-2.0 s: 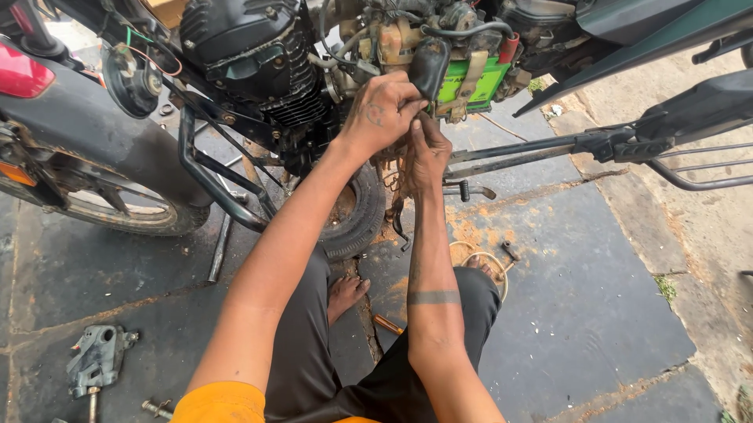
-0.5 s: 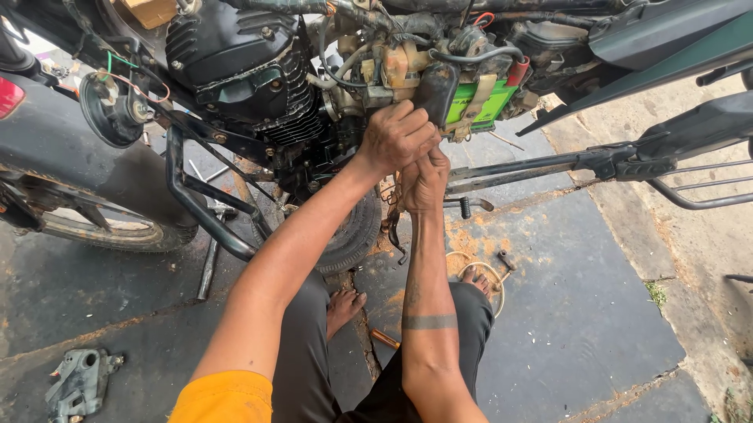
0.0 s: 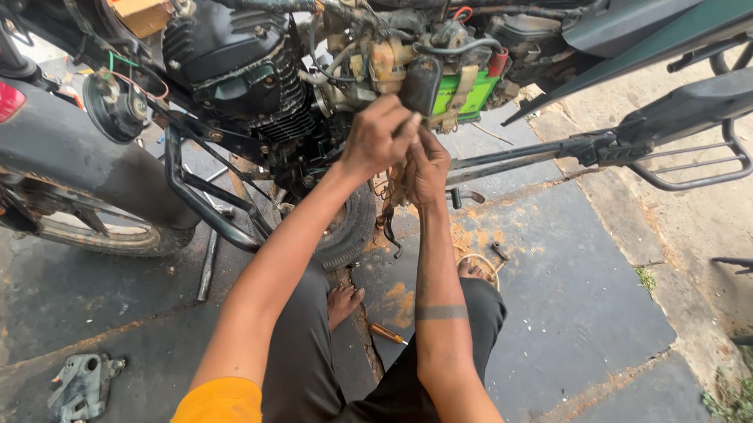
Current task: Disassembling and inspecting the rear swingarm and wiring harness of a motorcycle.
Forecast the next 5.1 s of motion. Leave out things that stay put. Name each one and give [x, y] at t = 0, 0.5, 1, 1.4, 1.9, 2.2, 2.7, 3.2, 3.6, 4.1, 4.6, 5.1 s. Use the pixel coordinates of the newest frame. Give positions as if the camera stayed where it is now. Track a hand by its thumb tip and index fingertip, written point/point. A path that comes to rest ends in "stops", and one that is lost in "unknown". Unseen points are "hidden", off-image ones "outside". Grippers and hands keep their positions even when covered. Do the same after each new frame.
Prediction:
left hand: [418, 119]/[407, 132] [427, 103]/[436, 95] [422, 114]/[423, 112] [433, 113]/[428, 109] [414, 121]/[408, 115] [418, 114]/[414, 115] [424, 126]/[415, 128] [421, 120]/[419, 122] [425, 119]/[422, 123] [422, 117]/[420, 121] [418, 120]/[417, 120] [411, 126]/[416, 130]
right hand: [414, 137]/[410, 124] [409, 132]/[421, 120] [419, 133]/[418, 119] [414, 137]/[418, 126] [413, 133]/[417, 119] [413, 134]/[417, 120] [412, 134]/[413, 122] [412, 135]/[412, 123] [409, 135]/[409, 121] [399, 132]/[398, 123] stops

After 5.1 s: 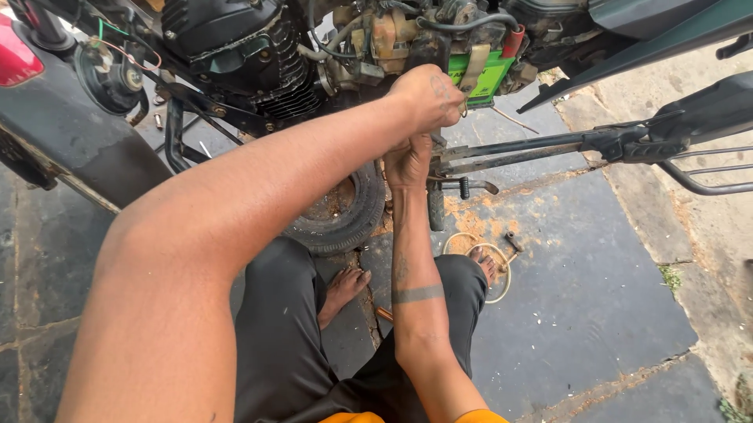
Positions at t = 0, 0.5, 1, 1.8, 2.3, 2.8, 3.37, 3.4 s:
black cable with plastic connector: hidden hidden hidden hidden hidden [419, 141] [482, 152] [482, 153]
left hand: [427, 115]/[432, 119] [433, 115]/[428, 119] [413, 119]/[429, 110] [432, 116]/[431, 115] [433, 112]/[431, 113] [384, 160]/[377, 139] [404, 178]/[401, 171] [403, 177]/[400, 170]
right hand: [412, 125]/[411, 112] [414, 126]/[416, 115] [398, 127]/[399, 115] [411, 125]/[416, 105] [424, 121]/[426, 107] [406, 136]/[405, 131] [474, 157]/[476, 159] [472, 159]/[475, 160]

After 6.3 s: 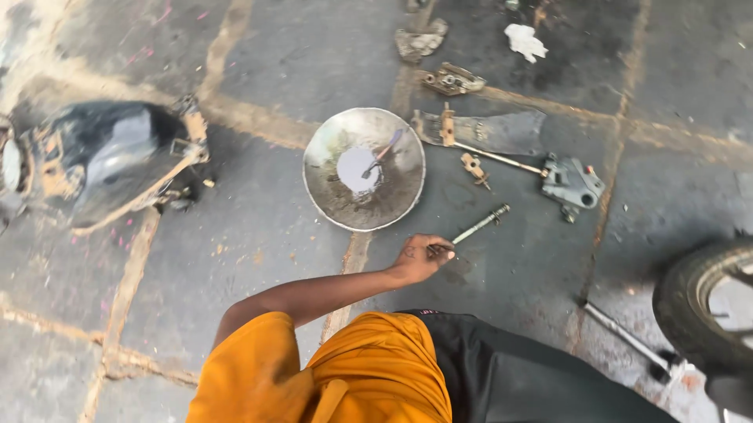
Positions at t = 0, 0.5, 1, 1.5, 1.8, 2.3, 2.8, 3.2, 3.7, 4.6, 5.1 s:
left hand: [450, 254]/[451, 248] [456, 258]/[457, 251] [520, 294]/[525, 286] outside outside outside outside outside outside outside outside

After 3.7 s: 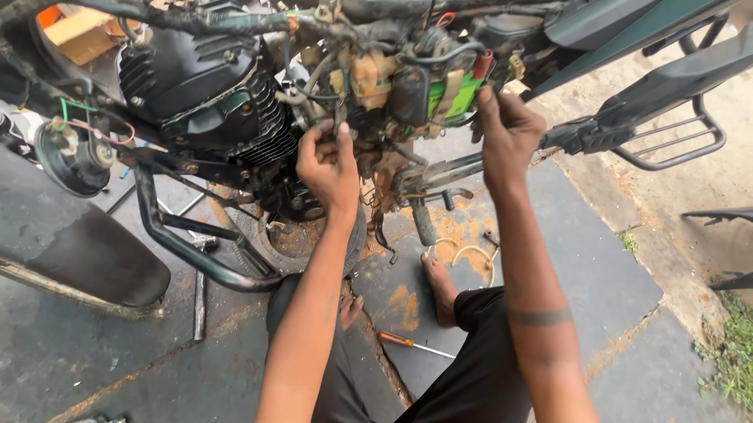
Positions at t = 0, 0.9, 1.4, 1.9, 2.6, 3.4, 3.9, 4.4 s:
black cable with plastic connector: [487, 89] [504, 83] [475, 28] [433, 74] [400, 48] [415, 37] hidden hidden
left hand: [347, 127]/[337, 121] [430, 129]/[424, 96] [420, 133]/[414, 105] [415, 131]/[405, 103] [394, 90]/[392, 78] [401, 121]/[394, 100] [403, 179]/[398, 157] [335, 282]/[324, 259]
right hand: [485, 89]/[475, 102] [514, 90]/[500, 80] [472, 37]/[475, 16] [430, 91]/[430, 77] [394, 74]/[409, 33] [403, 57]/[420, 22] unknown

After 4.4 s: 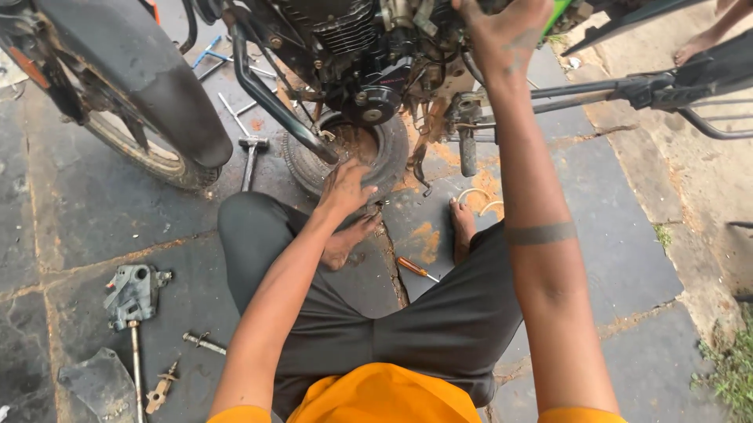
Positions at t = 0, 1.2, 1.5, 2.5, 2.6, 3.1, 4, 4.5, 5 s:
black rubber wiring boot: hidden [478, 18] [478, 18] [478, 18] [476, 9] [472, 2] [466, 18] [467, 28] [462, 30]
left hand: [374, 189]/[368, 167] [406, 88]/[380, 58] [403, 93]/[379, 62] [484, 36]/[470, 5] [515, 6]/outside [507, 0]/outside [485, 22]/outside [472, 70]/[453, 25] [469, 60]/[463, 31]
right hand: outside [407, 88]/[412, 81] [407, 84]/[410, 84] [497, 51]/[510, 21] [490, 53]/[496, 30] [467, 67]/[475, 46] [472, 59]/[491, 33] [493, 49]/[485, 37] [486, 46]/[490, 32]

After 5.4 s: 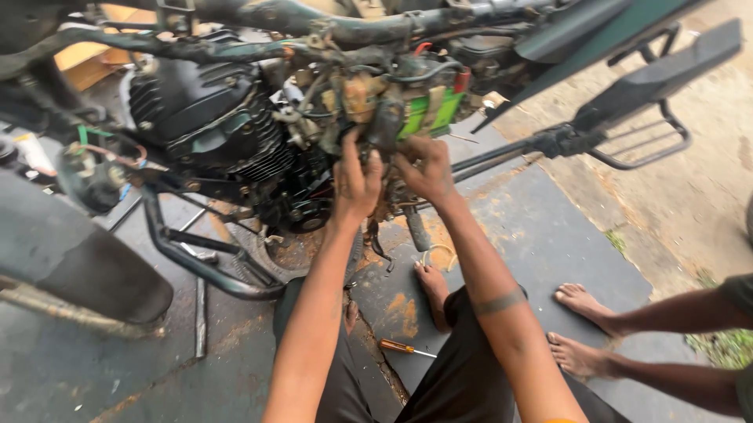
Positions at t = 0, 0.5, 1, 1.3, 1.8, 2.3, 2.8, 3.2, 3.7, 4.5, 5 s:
black cable with plastic connector: hidden [377, 171] [372, 169] [358, 152] [390, 103] [392, 99] [425, 129] [400, 123] [345, 157] [371, 166] hidden
black rubber wiring boot: [386, 125] [384, 140] [380, 138] [377, 133] [384, 133] [396, 143] [392, 141] [388, 139] [384, 137] [397, 134] [398, 133]
left hand: [374, 150]/[362, 130] [357, 151]/[358, 140] [362, 175]/[356, 165] [338, 149]/[339, 147] [392, 101]/[395, 89] [421, 108]/[411, 78] [450, 143]/[433, 119] [421, 121]/[400, 111] [353, 147]/[325, 131] [377, 165]/[364, 148] [381, 166]/[380, 161]
right hand: [397, 154]/[399, 152] [392, 173]/[395, 172] [392, 135]/[413, 118] [377, 145]/[408, 124] [373, 151]/[397, 126] [373, 147]/[394, 131] [370, 138]/[395, 131] [366, 139]/[393, 124] [364, 158]/[409, 110] [377, 146]/[400, 117] [381, 150]/[405, 116]

